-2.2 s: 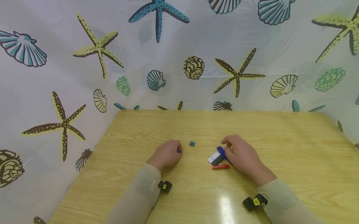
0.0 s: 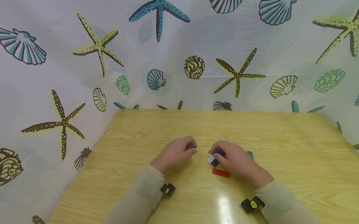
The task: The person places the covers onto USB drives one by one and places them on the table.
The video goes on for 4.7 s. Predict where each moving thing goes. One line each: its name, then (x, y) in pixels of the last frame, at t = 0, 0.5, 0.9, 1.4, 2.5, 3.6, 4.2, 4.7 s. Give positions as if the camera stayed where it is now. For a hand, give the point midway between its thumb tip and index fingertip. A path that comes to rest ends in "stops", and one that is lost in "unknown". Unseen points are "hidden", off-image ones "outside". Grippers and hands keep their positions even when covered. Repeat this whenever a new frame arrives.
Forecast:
small blue USB cap: (194, 147) (201, 154) (202, 154) (203, 153) (204, 151) (205, 152) (218, 143) (221, 145)
blue USB drive: (216, 152) (212, 155) (212, 156) (210, 154) (210, 151) (211, 152) (224, 144) (228, 147)
left hand: (197, 147) (204, 153) (206, 154) (205, 153) (204, 149) (205, 152) (201, 150) (200, 151)
right hand: (212, 152) (208, 154) (207, 155) (209, 152) (210, 150) (209, 152) (222, 145) (226, 146)

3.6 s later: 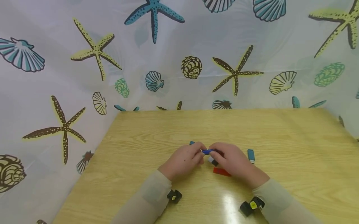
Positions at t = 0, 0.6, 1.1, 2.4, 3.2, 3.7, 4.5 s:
small blue USB cap: (205, 152) (217, 142) (221, 144) (229, 144) stops
blue USB drive: (210, 151) (223, 143) (228, 145) (230, 148) stops
small teal USB cap: (192, 143) hidden hidden hidden hidden (187, 153) (190, 150)
teal USB drive: (251, 156) (251, 156) (251, 156) (251, 156) (251, 156) (251, 156) (245, 160)
left hand: (205, 151) (200, 149) (200, 150) (193, 150) (190, 153) (193, 155) (194, 149)
right hand: (208, 151) (221, 143) (226, 145) (233, 133) (234, 133) (239, 137) (241, 151)

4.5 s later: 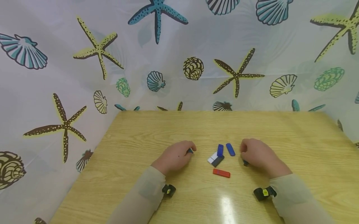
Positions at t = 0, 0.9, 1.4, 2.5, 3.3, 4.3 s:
small teal USB cap: (191, 151) (194, 153) (198, 152) (203, 160) (206, 163) (212, 154)
teal USB drive: (246, 162) (231, 158) (219, 155) (211, 162) (211, 164) (216, 155)
left hand: (195, 150) (196, 151) (202, 152) (206, 159) (207, 158) (205, 152)
right hand: (241, 152) (233, 156) (220, 155) (212, 161) (210, 161) (216, 154)

